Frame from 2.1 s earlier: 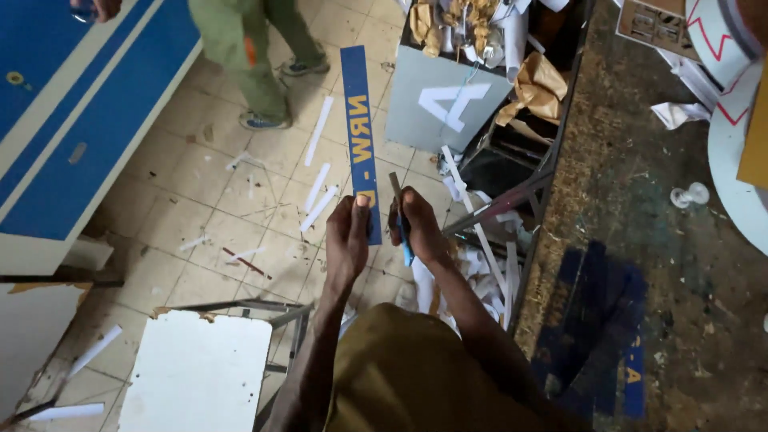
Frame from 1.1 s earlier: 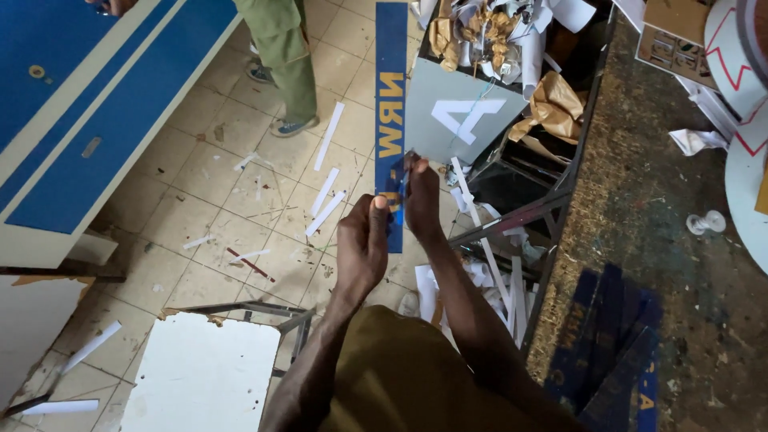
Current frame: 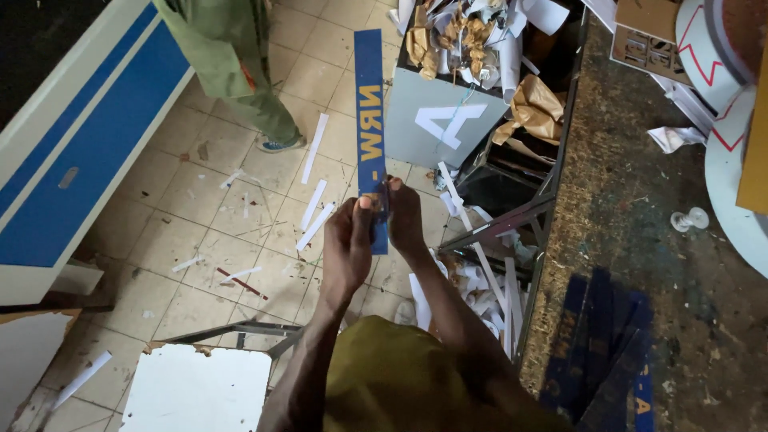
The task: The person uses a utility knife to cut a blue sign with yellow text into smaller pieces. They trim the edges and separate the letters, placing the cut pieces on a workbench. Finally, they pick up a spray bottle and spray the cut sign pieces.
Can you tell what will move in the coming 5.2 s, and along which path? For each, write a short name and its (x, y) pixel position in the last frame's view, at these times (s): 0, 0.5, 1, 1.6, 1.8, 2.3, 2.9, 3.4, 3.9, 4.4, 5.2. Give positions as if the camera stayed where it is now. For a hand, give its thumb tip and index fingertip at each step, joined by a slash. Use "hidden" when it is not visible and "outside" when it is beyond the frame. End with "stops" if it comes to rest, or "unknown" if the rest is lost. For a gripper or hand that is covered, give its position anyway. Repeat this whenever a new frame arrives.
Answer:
blue sign strip with yellow NRW - D text: (372, 144) (375, 140) (378, 135) (355, 125) (360, 127) (366, 133) (352, 138) (335, 145) (347, 160) (375, 183) (409, 170)
blue-handled utility knife: (386, 206) (388, 216) (391, 198) (380, 220) (383, 221) (384, 222) (413, 231) (447, 231) (415, 223) (412, 260) (427, 255)
left hand: (362, 200)/(378, 229) (366, 182)/(385, 214) (368, 180)/(386, 210) (351, 167)/(366, 194) (356, 167)/(370, 196) (361, 168)/(374, 200) (349, 176)/(358, 203) (332, 182)/(341, 207) (344, 194)/(348, 223) (365, 215)/(376, 241) (390, 252)/(393, 275)
right hand: (398, 175)/(374, 204) (395, 191)/(378, 220) (402, 176)/(379, 206) (389, 202)/(373, 230) (393, 204)/(377, 234) (394, 201)/(375, 231) (418, 201)/(405, 226) (431, 242)/(423, 206) (407, 237)/(413, 200) (393, 226)/(388, 224) (404, 225)/(404, 218)

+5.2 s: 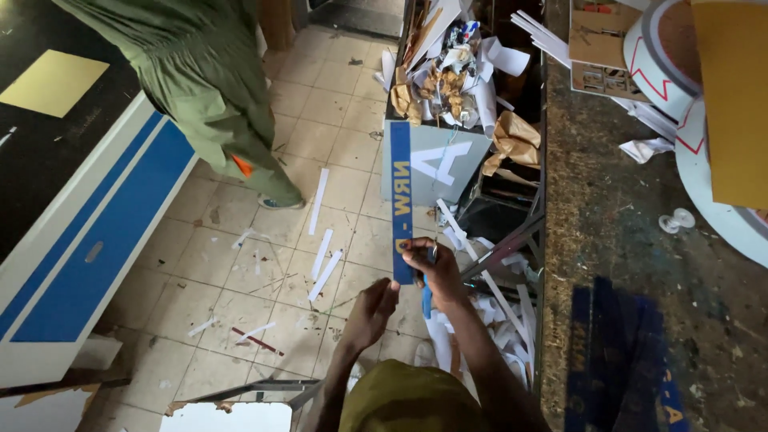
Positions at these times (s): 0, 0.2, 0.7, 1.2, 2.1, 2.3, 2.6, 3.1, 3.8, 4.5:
blue sign strip with yellow NRW - D text: (402, 204) (401, 204) (369, 229) (361, 260) (355, 269) (354, 259) (353, 247) (351, 274) (341, 257) (375, 245)
blue-handled utility knife: (428, 281) (429, 279) (431, 290) (435, 298) (424, 291) (426, 290) (420, 288) (417, 289) (408, 291) (401, 235)
left hand: (392, 280)/(398, 302) (386, 278)/(394, 289) (378, 246)/(375, 260) (277, 197)/(295, 207) (232, 225)/(247, 226) (288, 242)/(285, 239) (358, 274)/(365, 253) (317, 241)/(324, 237) (330, 251)/(347, 242) (381, 276)/(383, 277)
right hand: (403, 254)/(403, 248) (402, 255)/(403, 248) (397, 283)/(396, 277) (402, 300)/(400, 296) (396, 301)/(394, 300) (395, 294)/(392, 291) (389, 286)/(388, 284) (394, 307)/(395, 303) (379, 299)/(378, 294) (371, 219)/(382, 224)

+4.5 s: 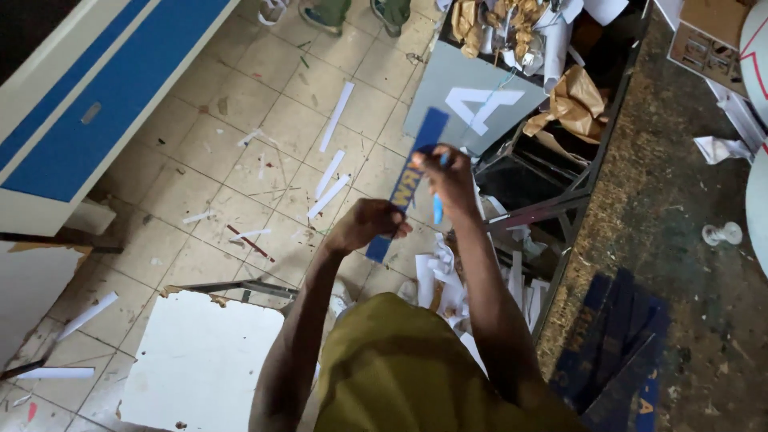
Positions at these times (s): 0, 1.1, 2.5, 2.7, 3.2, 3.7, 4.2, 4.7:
blue sign strip with yellow NRW - D text: (408, 184) (428, 176) (418, 142) (422, 145) (431, 151) (425, 138) (406, 122) (412, 125)
blue-handled utility knife: (440, 180) (459, 178) (448, 182) (437, 178) (439, 184) (429, 184) (408, 211) (420, 202)
left hand: (405, 217)/(406, 218) (422, 205)/(427, 200) (406, 169)/(404, 198) (410, 171)/(411, 201) (420, 175)/(426, 201) (419, 158)/(424, 184) (399, 146)/(408, 170) (406, 151)/(406, 181)
right hand: (413, 154)/(422, 162) (444, 144)/(449, 148) (468, 153)/(449, 161) (455, 155)/(435, 166) (455, 145)/(433, 169) (446, 156)/(422, 178) (421, 202)/(403, 224) (434, 176)/(414, 197)

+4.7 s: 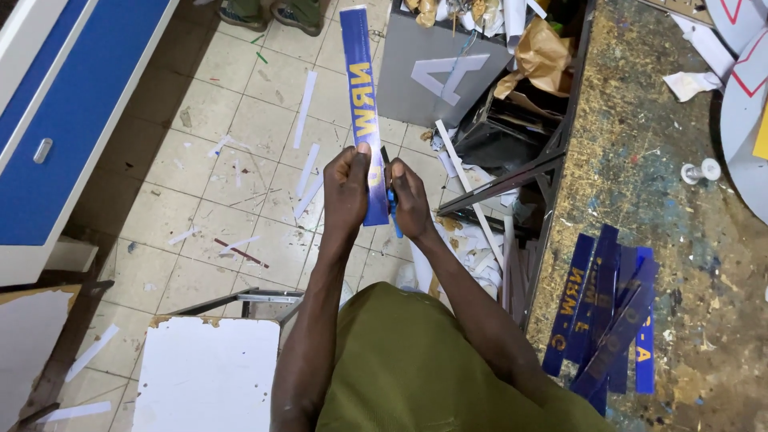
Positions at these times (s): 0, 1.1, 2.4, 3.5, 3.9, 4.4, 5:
blue sign strip with yellow NRW - D text: (365, 116) (346, 105) (322, 166) (339, 205) (344, 191) (358, 198) (353, 207)
blue-handled utility knife: (391, 192) (409, 217) (422, 216) (446, 220) (449, 210) (460, 211) (453, 215)
left hand: (365, 144)/(370, 175) (390, 166)/(374, 172) (390, 221)/(384, 206) (298, 214)/(302, 182) (307, 190)/(314, 175) (270, 186)/(292, 193) (238, 201)/(271, 192)
right hand: (401, 164)/(385, 188) (387, 202)/(391, 217) (399, 210)/(405, 221) (428, 220)/(436, 229) (431, 205)/(438, 212) (439, 203)/(443, 211) (431, 209)/(435, 218)

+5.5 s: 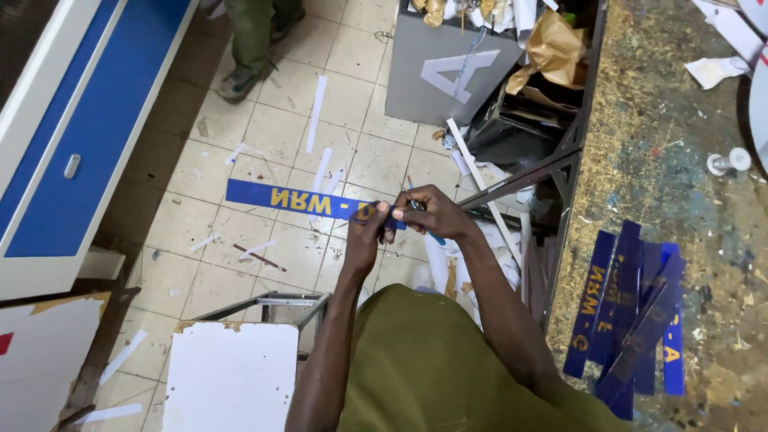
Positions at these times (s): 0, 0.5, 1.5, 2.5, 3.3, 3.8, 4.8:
blue sign strip with yellow NRW - D text: (317, 204) (292, 227) (205, 352) outside outside outside outside
blue-handled utility knife: (421, 211) (402, 215) (326, 277) (344, 321) (311, 333) (303, 328) (301, 380)
left hand: (382, 201)/(391, 227) (366, 210)/(380, 222) (278, 300)/(285, 294) (313, 357)/(320, 348) (261, 408)/(258, 403) outside outside
right hand: (394, 211)/(401, 218) (400, 196)/(390, 208) (318, 255)/(330, 274) (330, 305)/(350, 316) (292, 345)/(288, 333) (281, 336)/(280, 323) (280, 390)/(281, 378)

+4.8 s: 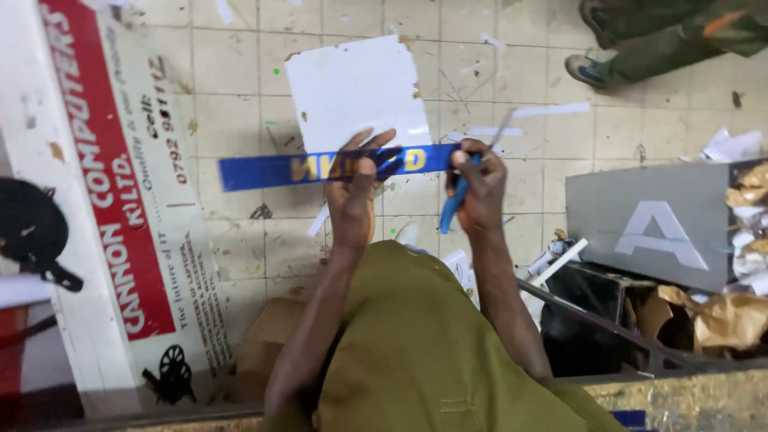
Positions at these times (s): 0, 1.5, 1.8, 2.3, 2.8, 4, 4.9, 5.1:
blue sign strip with yellow NRW - D text: (344, 166) (346, 145) (348, 144) (354, 142) (352, 146) (362, 140) (380, 132) (383, 131)
left hand: (356, 160)/(359, 128) (448, 174)/(452, 164) (449, 173)/(454, 164) (451, 172)/(454, 165) (452, 169)/(456, 161) (460, 163)/(463, 153) (473, 152)/(478, 145) (472, 150)/(477, 144)
right hand: (459, 155)/(465, 153) (482, 165)/(464, 180) (482, 166)/(465, 179) (483, 167)/(465, 182) (488, 164)/(470, 173) (494, 161)/(485, 162) (505, 157)/(493, 159) (501, 159)/(489, 161)

